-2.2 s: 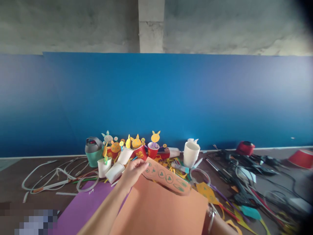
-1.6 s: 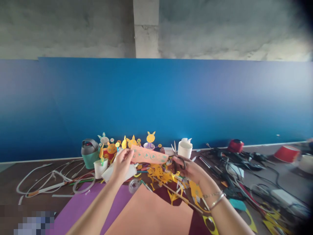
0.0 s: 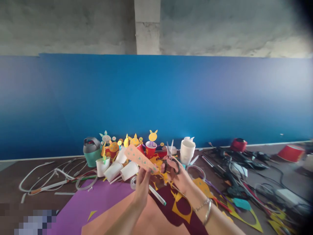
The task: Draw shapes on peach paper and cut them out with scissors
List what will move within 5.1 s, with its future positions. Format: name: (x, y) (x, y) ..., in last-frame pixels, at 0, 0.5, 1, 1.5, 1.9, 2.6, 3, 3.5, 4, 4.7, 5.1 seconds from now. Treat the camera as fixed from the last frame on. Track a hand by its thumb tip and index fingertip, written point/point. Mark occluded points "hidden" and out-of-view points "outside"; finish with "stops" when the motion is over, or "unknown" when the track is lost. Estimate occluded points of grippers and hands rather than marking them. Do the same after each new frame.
peach paper strip with green drawings: (140, 159) (150, 160) (128, 161) (140, 153) (141, 155) (139, 170) (140, 171) (140, 171) (143, 162) (144, 154) (145, 155)
black-handled scissors: (171, 160) (180, 156) (164, 165) (164, 174) (161, 182) (162, 182) (162, 182) (162, 180) (168, 174) (161, 183) (161, 184)
left hand: (151, 169)/(152, 168) (157, 172)/(159, 170) (143, 167)/(143, 169) (149, 168)/(150, 171) (148, 168)/(149, 174) (155, 172)/(157, 176) (156, 172)/(158, 176) (156, 172)/(157, 172) (155, 173)/(157, 175) (152, 170)/(153, 171) (153, 171)/(154, 172)
right hand: (167, 162)/(164, 161) (179, 154)/(175, 154) (158, 169)/(159, 165) (158, 178)/(159, 176) (155, 186)/(158, 185) (158, 184)/(157, 182) (157, 183)/(158, 182) (156, 182)/(158, 184) (161, 175)/(163, 176) (155, 186)/(156, 184) (155, 186)/(156, 184)

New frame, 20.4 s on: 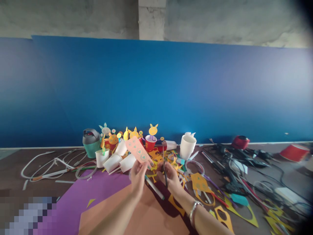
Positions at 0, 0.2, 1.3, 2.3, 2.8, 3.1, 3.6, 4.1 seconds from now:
peach paper strip with green drawings: (139, 151) (146, 152) (135, 154) (147, 153) (137, 149) (139, 150) (139, 152) (137, 163)
black-handled scissors: (164, 167) (166, 166) (162, 172) (166, 167) (162, 170) (159, 177) (159, 176) (159, 174)
left hand: (148, 162)/(147, 160) (154, 165)/(155, 162) (144, 161)/(145, 167) (155, 166)/(156, 165) (148, 163)/(150, 165) (149, 163)/(150, 165) (152, 164)/(153, 166) (155, 166)/(156, 165)
right hand: (157, 175)/(159, 170) (159, 171)/(161, 166) (156, 176)/(158, 171) (158, 171)/(162, 166) (156, 173)/(158, 171) (151, 181)/(153, 178) (152, 180)/(153, 176) (154, 178)/(154, 174)

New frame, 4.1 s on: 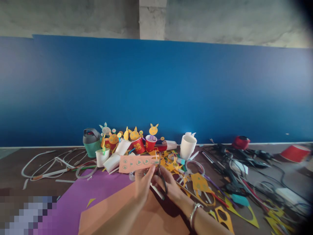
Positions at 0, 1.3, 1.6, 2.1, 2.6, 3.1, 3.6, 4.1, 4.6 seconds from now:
peach paper strip with green drawings: (137, 163) (136, 161) (144, 158) (144, 146) (148, 148) stops
black-handled scissors: (159, 174) (162, 171) (166, 168) (159, 174) stops
left hand: (155, 166)/(156, 165) (154, 165)/(154, 166) (158, 169)/(159, 167) (149, 162)/(148, 165) (151, 164)/(150, 169) (152, 164)/(151, 170) (151, 163)/(151, 169) stops
right hand: (154, 178)/(154, 174) (155, 175)/(157, 173) (161, 168)/(160, 169) (152, 180)/(156, 178) stops

